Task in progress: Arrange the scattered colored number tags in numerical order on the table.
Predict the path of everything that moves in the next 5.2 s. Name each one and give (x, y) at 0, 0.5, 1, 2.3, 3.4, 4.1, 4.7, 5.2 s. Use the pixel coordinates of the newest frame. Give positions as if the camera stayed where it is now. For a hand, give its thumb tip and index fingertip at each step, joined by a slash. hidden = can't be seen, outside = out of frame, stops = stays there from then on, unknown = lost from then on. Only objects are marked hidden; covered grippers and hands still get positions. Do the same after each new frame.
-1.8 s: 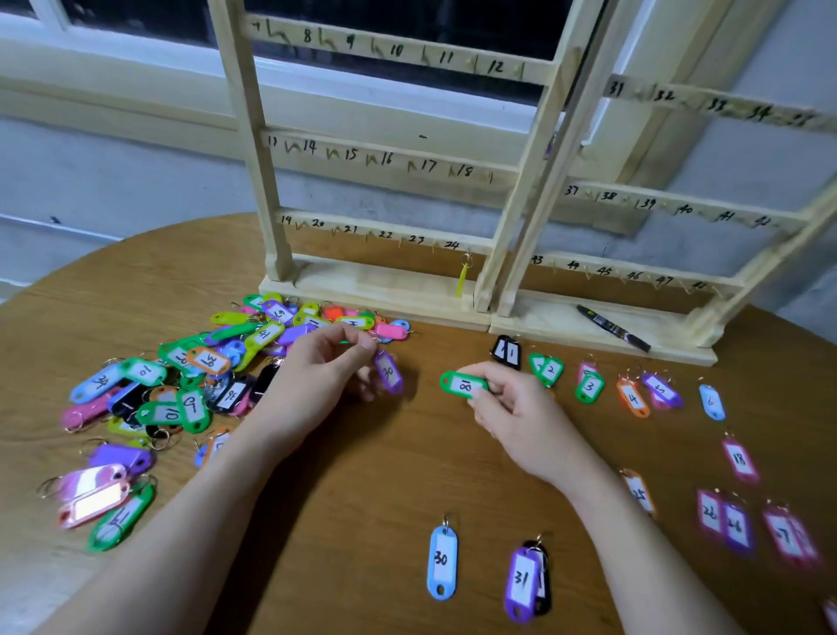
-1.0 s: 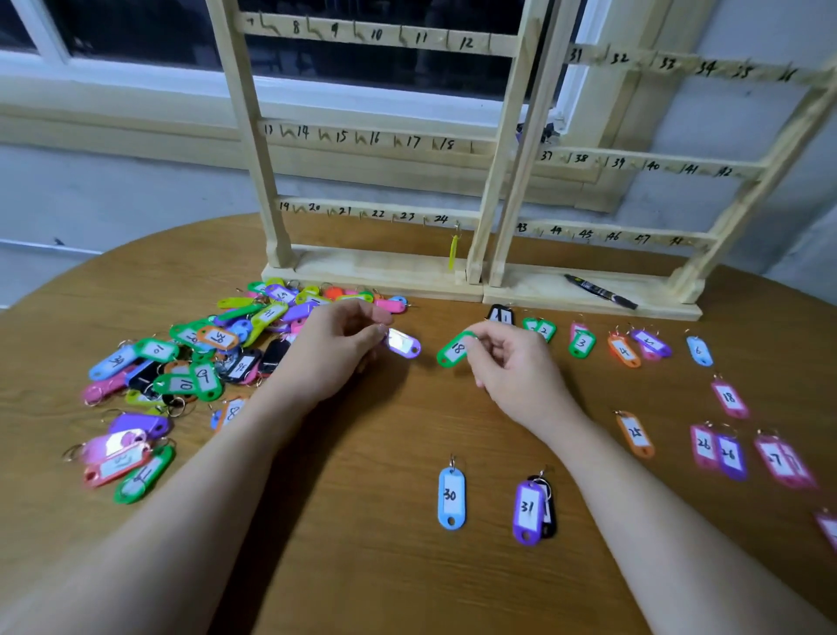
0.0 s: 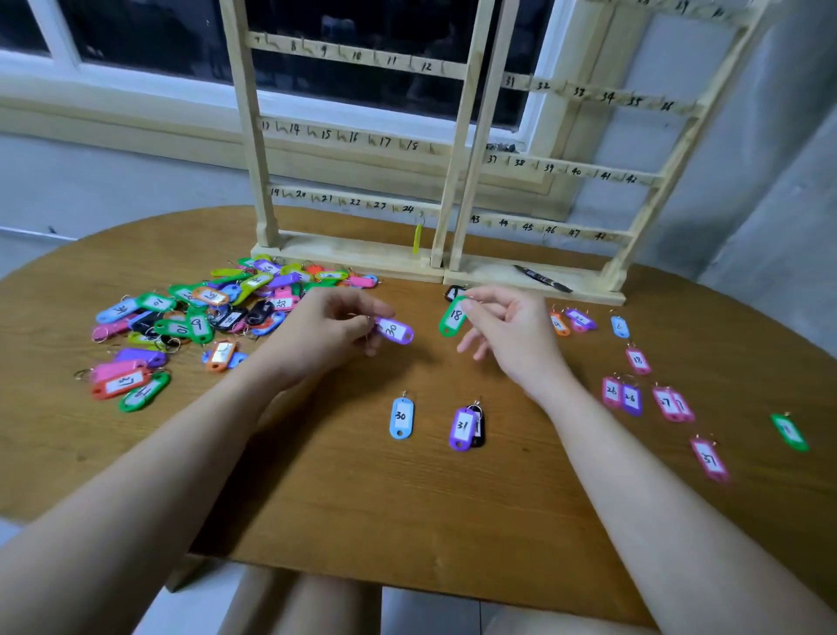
purple tag 30: (394, 331) (386, 407) (396, 418) stops
green tag 18: (454, 317) (476, 353) (485, 382) (631, 361) (639, 360) stops
green tag 17: hidden hidden hidden hidden (330, 300) (366, 300) (375, 319) (371, 313)
pink tag 42: (361, 280) (361, 280) (361, 280) (361, 280) (360, 278) (406, 315) (406, 320) (410, 321)
left hand: (366, 323)/(385, 321) (387, 390)/(391, 387) (397, 387)/(404, 382) (363, 317)/(368, 314) (320, 266)/(317, 273) (353, 271)/(348, 279) (365, 286)/(365, 293) (360, 278)/(358, 285)
right hand: (464, 305)/(458, 299) (486, 343)/(479, 339) (506, 366)/(496, 367) (628, 342)/(638, 346) (363, 271)/(364, 276) (415, 309)/(410, 321) (416, 313)/(402, 318) (410, 320)/(405, 321)

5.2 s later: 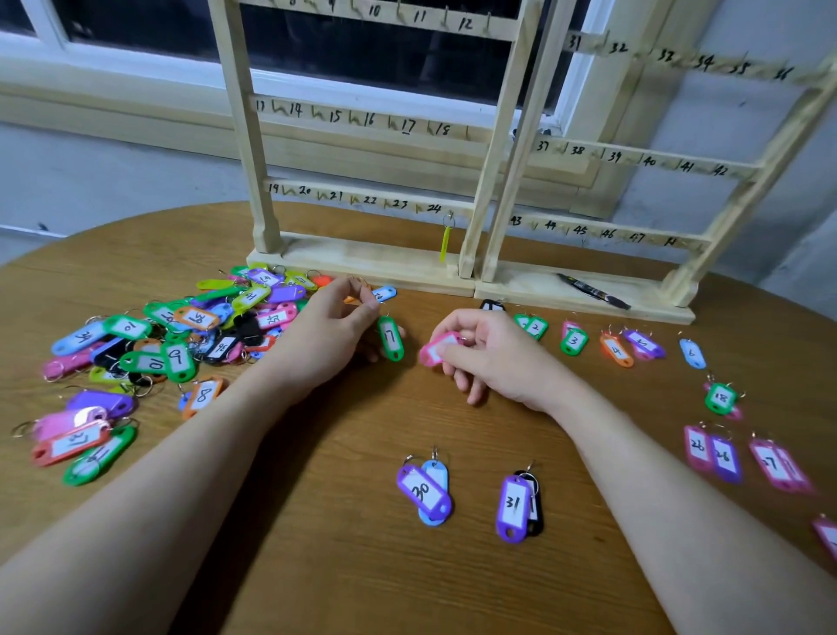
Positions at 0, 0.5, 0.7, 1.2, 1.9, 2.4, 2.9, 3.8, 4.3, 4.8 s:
green tag 17: (390, 338) (402, 409) (402, 409) (397, 410) (414, 369) (428, 413) (583, 420) (744, 394) (720, 400) (723, 400)
pink tag 42: (438, 350) (481, 358) (555, 393) (565, 424) (554, 510) (544, 595) (619, 592) (612, 585) stops
left hand: (377, 297)/(374, 306) (395, 320)/(412, 323) (407, 329)/(426, 340) (423, 415)/(407, 410) (423, 385)/(431, 378) (439, 404)/(448, 401) (597, 405)/(597, 404) (735, 378)/(746, 378) (736, 388)/(727, 376) (404, 316)/(407, 320)
right hand: (438, 349)/(432, 350) (488, 346)/(481, 366) (562, 379)/(554, 402) (583, 406)/(566, 432) (566, 477)/(548, 492) (558, 571)/(561, 587) (656, 599)/(629, 563) outside outside (633, 377)/(623, 384)

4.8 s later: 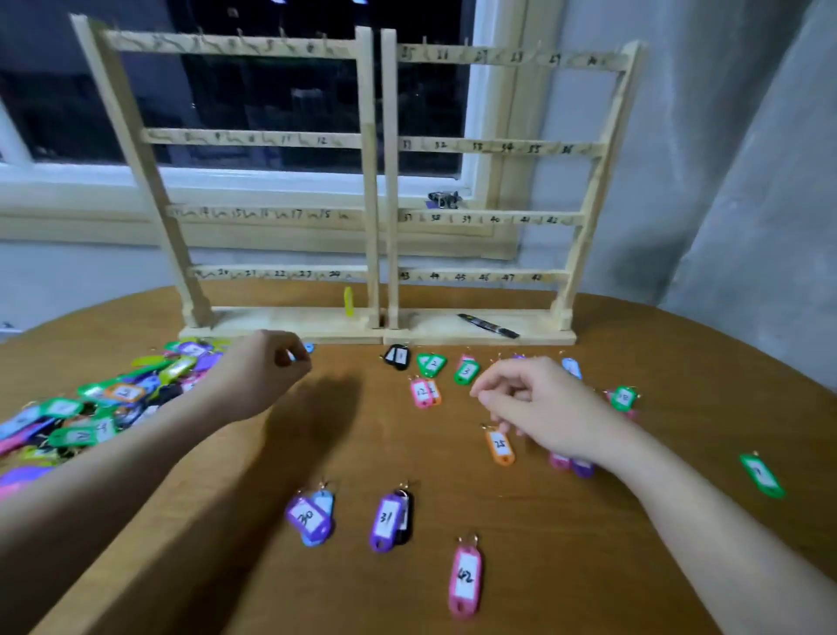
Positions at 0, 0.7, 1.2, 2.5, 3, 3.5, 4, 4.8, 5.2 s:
light blue tag 42: (305, 348) (305, 348) (308, 366) (380, 417) (464, 571) (469, 588) stops
green tag 17: hidden hidden (246, 359) (289, 405) (384, 424) (468, 418) (574, 404) (586, 406) (592, 407)
left hand: (305, 368)/(305, 372) (249, 372)/(248, 372) (234, 357)/(236, 369) (281, 393)/(275, 420) (373, 418)/(367, 437) (459, 405)/(452, 413) (575, 386)/(572, 392) (427, 349)/(423, 356) (277, 373)/(272, 370)
right hand: (484, 396)/(475, 403) (304, 353)/(285, 334) (298, 371)/(313, 376) (386, 408)/(382, 405) (466, 534)/(469, 555) (521, 514)/(524, 530) (634, 462)/(637, 480) (554, 409)/(550, 423) (389, 381)/(393, 397)

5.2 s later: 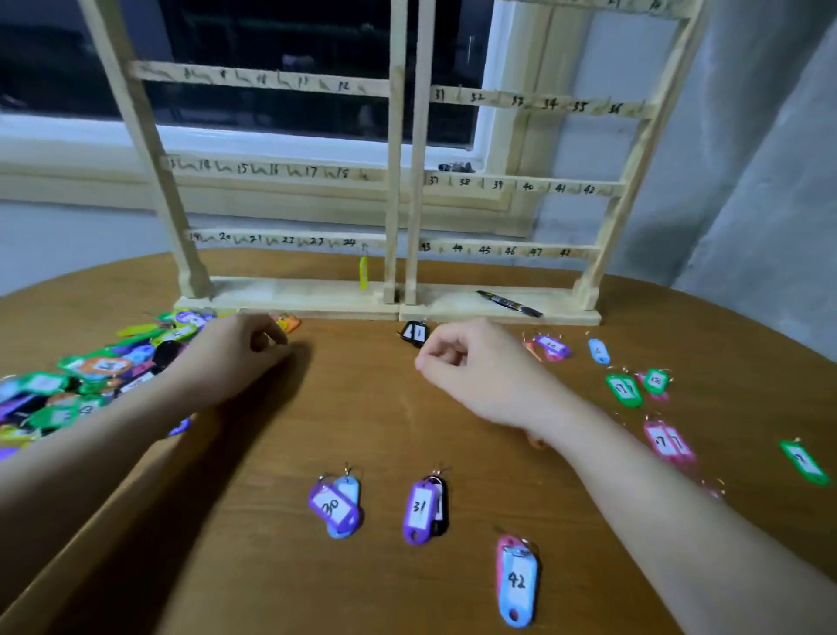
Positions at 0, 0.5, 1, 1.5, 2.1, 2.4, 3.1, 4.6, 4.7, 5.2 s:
yellow tag 41: (268, 328) (268, 328) (277, 332) (312, 352) (328, 374) (324, 375) (316, 388) (273, 618) stops
orange tag 24: hidden (281, 324) (289, 334) (358, 355) (371, 385) (373, 394) (370, 394) (438, 433) (453, 427) (484, 372)
left hand: (287, 348)/(281, 345) (264, 336)/(243, 331) (265, 332)/(265, 323) (293, 345)/(294, 354) (314, 378)/(309, 373) (313, 373)/(312, 370) (312, 370)/(325, 371) (284, 576)/(285, 578) (275, 545)/(275, 547) (226, 366)/(223, 342)
right hand: (419, 358)/(423, 376) (309, 341)/(296, 319) (284, 339)/(290, 330) (368, 346)/(376, 370) (384, 378)/(379, 399) (382, 383)/(388, 403) (382, 375)/(371, 383) (446, 398)/(443, 402) (459, 390)/(455, 398) (483, 341)/(481, 350)

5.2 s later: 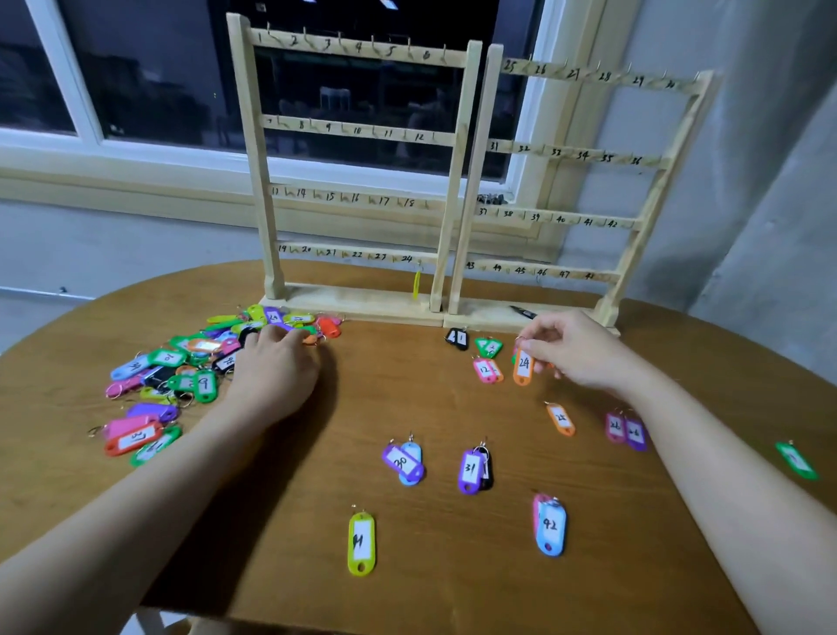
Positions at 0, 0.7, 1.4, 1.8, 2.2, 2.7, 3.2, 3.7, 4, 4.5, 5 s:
orange tag 24: (523, 365) (490, 400) (502, 411) stops
orange tag 11: hidden hidden (353, 327) (333, 321) (323, 329) (371, 356) (381, 364) (386, 363) (390, 367) (449, 364) (455, 365)
pink tag 16: hidden hidden hidden hidden (351, 338) (429, 372) (425, 393) (425, 385) (462, 349) (551, 355) (531, 355)
left hand: (309, 353)/(303, 335) (354, 341)/(348, 335) (342, 303)/(348, 310) (319, 300)/(327, 310) (313, 304)/(319, 313) (368, 351)/(367, 340) (375, 358)/(387, 355) (372, 351)/(384, 354) (381, 351)/(394, 354) (446, 351)/(449, 348) (457, 354)/(459, 352)
right hand: (521, 342)/(519, 349) (482, 381)/(483, 386) (469, 361)/(468, 367) (359, 339)/(364, 329) (363, 327)/(364, 335) (431, 347)/(430, 356) (424, 361)/(424, 373) (421, 348)/(426, 362) (455, 318)/(455, 330) (553, 325)/(551, 336) (545, 336)/(540, 341)

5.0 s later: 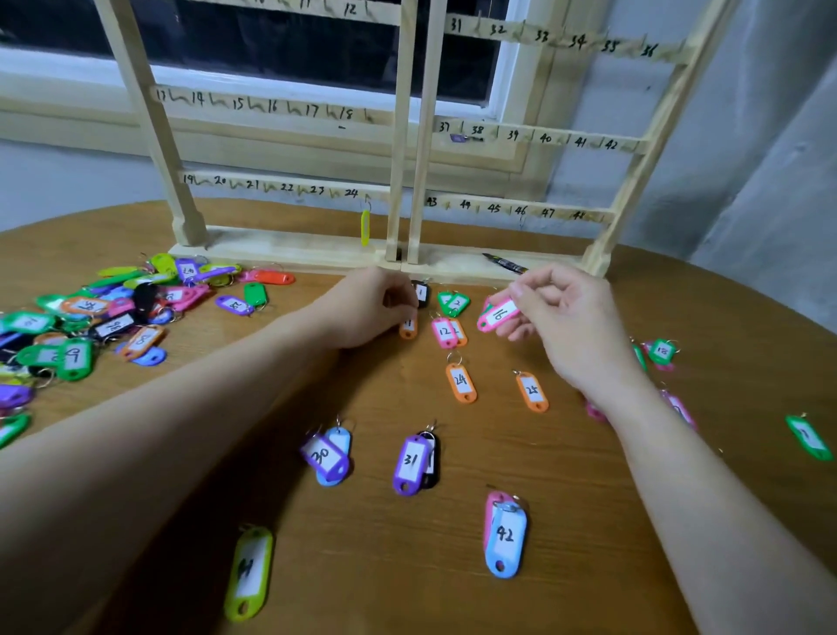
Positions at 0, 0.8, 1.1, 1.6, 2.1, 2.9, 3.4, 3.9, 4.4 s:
pink tag 16: (498, 314) (608, 319) (702, 334) (598, 341) (586, 352) stops
green tag 32: (255, 295) (255, 295) (255, 295) (255, 295) (247, 290) (236, 283) (286, 298) (337, 328) (340, 355)
purple tag 28: (234, 305) (234, 305) (234, 305) (234, 305) (237, 305) (243, 305) (241, 308) (268, 308) (281, 314)
left hand: (411, 313)/(414, 310) (421, 316)/(416, 323) (513, 332)/(507, 335) (509, 325)/(507, 330) (277, 304)/(272, 298) (232, 295)/(245, 279) (244, 296)/(221, 303) (262, 291)/(258, 327) (266, 297)/(267, 339)
right hand: (516, 290)/(510, 297) (623, 324)/(622, 308) (717, 320)/(692, 314) (603, 324)/(595, 323) (531, 302)/(524, 303) (260, 292)/(258, 286) (320, 293)/(310, 299) (363, 326)/(344, 335) (361, 339)/(325, 341)

